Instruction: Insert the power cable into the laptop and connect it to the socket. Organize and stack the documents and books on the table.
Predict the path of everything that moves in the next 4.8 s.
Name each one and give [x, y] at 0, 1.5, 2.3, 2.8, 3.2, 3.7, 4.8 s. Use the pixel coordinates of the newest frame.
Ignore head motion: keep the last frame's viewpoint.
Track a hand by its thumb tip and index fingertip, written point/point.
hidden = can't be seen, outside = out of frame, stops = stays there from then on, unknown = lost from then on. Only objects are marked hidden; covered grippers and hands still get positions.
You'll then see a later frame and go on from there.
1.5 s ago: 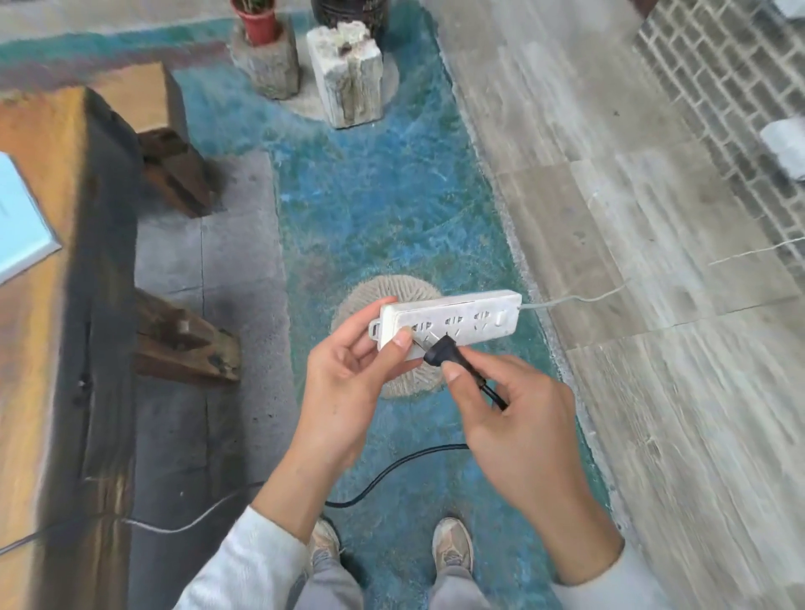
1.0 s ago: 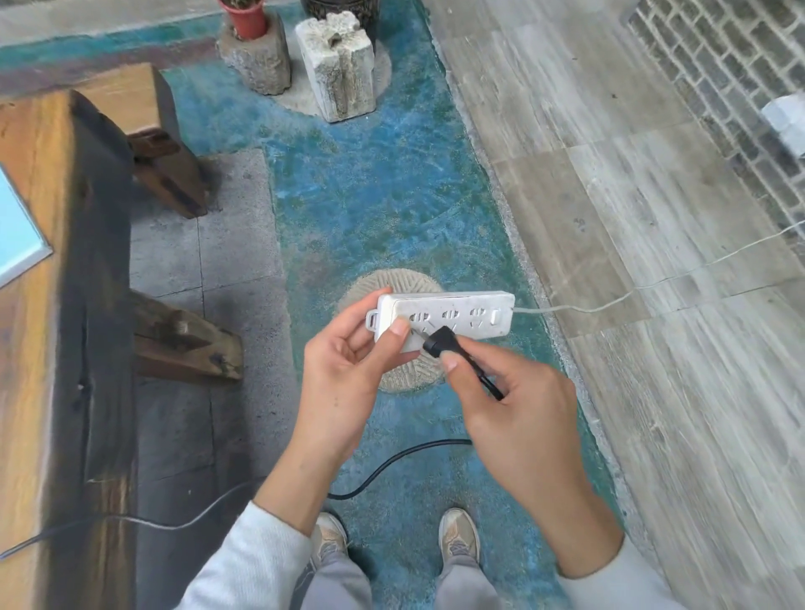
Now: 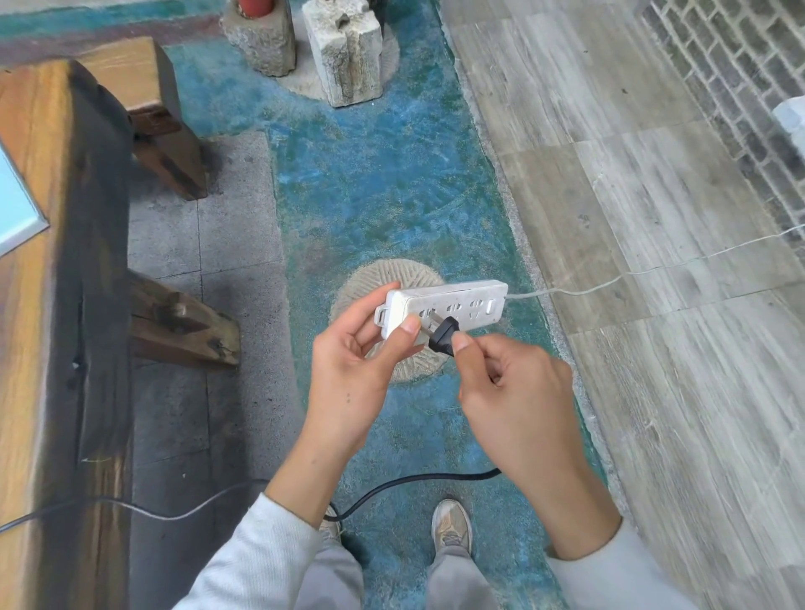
white power strip: [445, 308] [465, 329] [442, 365] [434, 441] [405, 398] [392, 411] [392, 411]
black power cord with plug: [444, 336] [444, 340] [406, 365] [383, 444] [340, 402] [298, 416] [229, 432]
left hand: [413, 322]/[398, 286] [436, 323]/[430, 300] [398, 428]/[394, 455] [333, 505]/[327, 534] [283, 520]/[268, 531] [219, 470]/[221, 489] outside/[11, 428]
right hand: [462, 333]/[471, 384] [446, 340]/[442, 373] [411, 386]/[398, 387] [340, 471]/[330, 470] [337, 445]/[325, 445] [253, 462]/[232, 460] [27, 404]/[54, 403]

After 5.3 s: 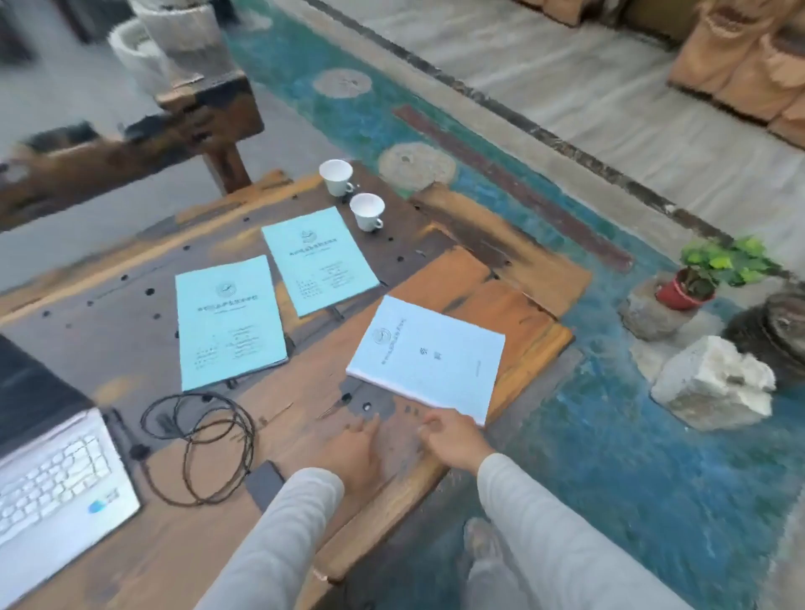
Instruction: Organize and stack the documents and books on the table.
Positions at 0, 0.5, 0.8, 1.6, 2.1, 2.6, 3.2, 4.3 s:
green booklet: [230, 322] [230, 322] [230, 322] [230, 322] [234, 310] [249, 319] [270, 345] [280, 357]
light blue bound book: [428, 357] [428, 357] [428, 357] [428, 357] [428, 357] [428, 357] [428, 357] [452, 360]
left hand: [373, 452]/[374, 411] [411, 425]/[379, 402] [385, 420]/[346, 411] [233, 370]/[202, 364] [238, 362]/[208, 356] [282, 375]/[248, 370] [312, 409]/[278, 401] [375, 393]/[336, 386]
right hand: [423, 430]/[418, 428] [468, 386]/[458, 377] [435, 381]/[429, 360] [280, 372]/[272, 333] [275, 367]/[262, 339] [304, 371]/[295, 343] [338, 394]/[322, 367] [397, 353]/[385, 326]

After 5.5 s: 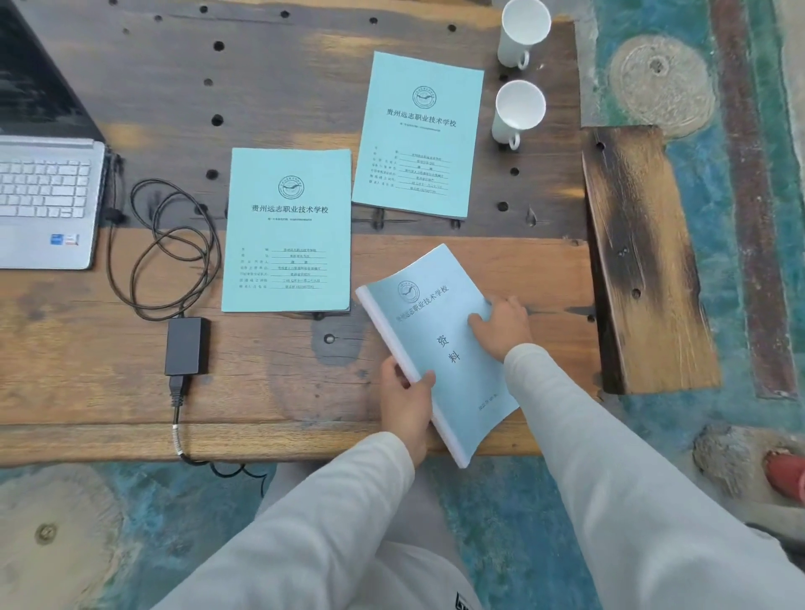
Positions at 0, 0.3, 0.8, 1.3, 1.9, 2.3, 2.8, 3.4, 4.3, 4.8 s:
light blue bound book: [447, 352] [448, 343] [343, 246] [304, 226] [291, 225] [283, 228] stops
left hand: [430, 376]/[415, 356] [430, 358]/[426, 318] [286, 225]/[306, 197] [241, 222]/[247, 218] [231, 230]/[226, 236] [222, 228]/[231, 231] [219, 230]/[222, 223] [221, 231]/[222, 224] [389, 158]/[368, 134] [380, 145]/[368, 132]
right hand: [474, 316]/[487, 302] [473, 304]/[484, 305] [397, 243]/[381, 246] [345, 217]/[347, 209] [332, 216]/[345, 209] [332, 226]/[346, 222] [329, 232]/[334, 220] [331, 232]/[331, 222] [435, 173]/[462, 156] [443, 177]/[456, 174]

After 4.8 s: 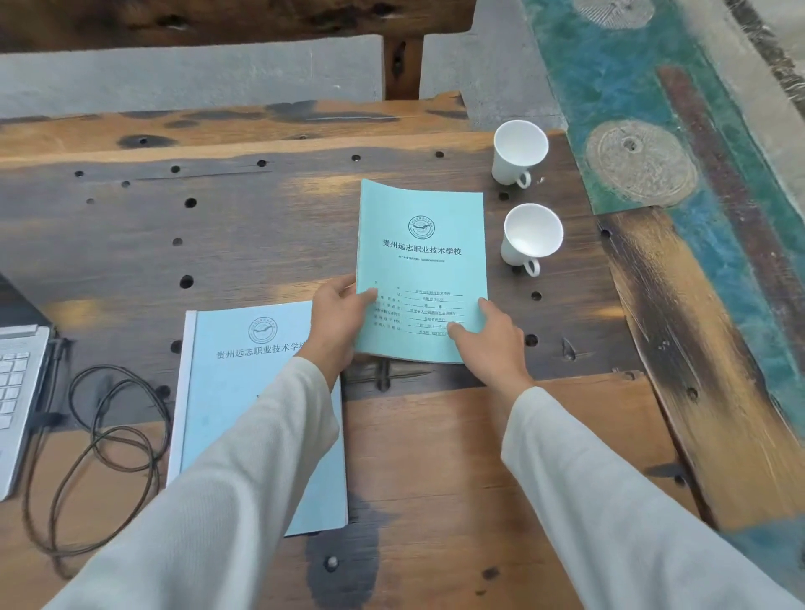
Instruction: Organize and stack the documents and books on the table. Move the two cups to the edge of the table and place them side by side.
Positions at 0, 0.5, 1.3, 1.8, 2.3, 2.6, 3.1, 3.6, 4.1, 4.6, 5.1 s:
green booklet: [421, 273] [404, 269] [262, 406] [261, 413] [262, 414] [263, 415] [260, 417] stops
white cup: [531, 235] [531, 235] [531, 235] [531, 235] [531, 235] [531, 235] [531, 235] [531, 235] [531, 235] [532, 237] [543, 303]
left hand: [375, 295]/[360, 278] [353, 320]/[344, 263] [192, 469]/[182, 434] [175, 451]/[179, 431] [180, 454]/[181, 431] [179, 458]/[176, 438] [182, 459]/[170, 437] [357, 328]/[352, 309] [503, 226]/[485, 226] [509, 219]/[534, 223] [522, 292]/[535, 292]
right hand: [456, 322]/[470, 312] [445, 312]/[443, 308] [319, 423]/[321, 392] [316, 437]/[309, 417] [317, 441]/[319, 416] [318, 441]/[327, 413] [324, 443]/[331, 418] [530, 332]/[560, 299] [526, 267]/[563, 212] [521, 255]/[546, 218] [531, 329]/[556, 280]

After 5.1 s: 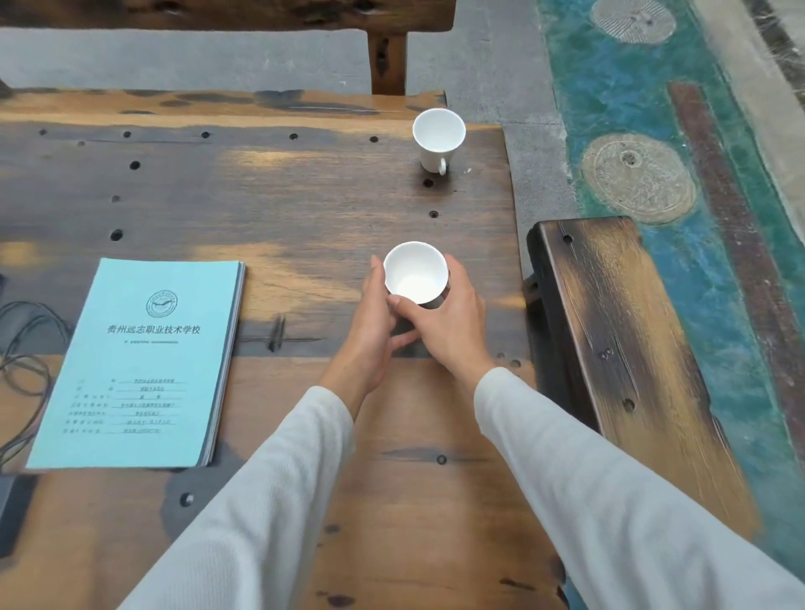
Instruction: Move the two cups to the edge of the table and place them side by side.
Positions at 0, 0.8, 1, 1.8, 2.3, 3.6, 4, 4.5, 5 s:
white cup: [415, 277] [375, 548] [368, 589] outside stops
white cup: [438, 137] [438, 137] [438, 137] [438, 137] [438, 137] [443, 143] [439, 203] [455, 404] outside
left hand: [376, 258]/[405, 264] [303, 579]/[354, 551] outside/[353, 597] outside/[309, 604] [421, 324]/[375, 276] [421, 113]/[431, 135] [412, 187]/[430, 193] [395, 421]/[438, 407] outside
right hand: [391, 297]/[430, 256] outside/[398, 539] outside/[393, 574] outside/[432, 553] [470, 312]/[528, 243] [434, 157]/[456, 114] [431, 224]/[454, 174] [444, 461]/[473, 374] outside/[492, 582]

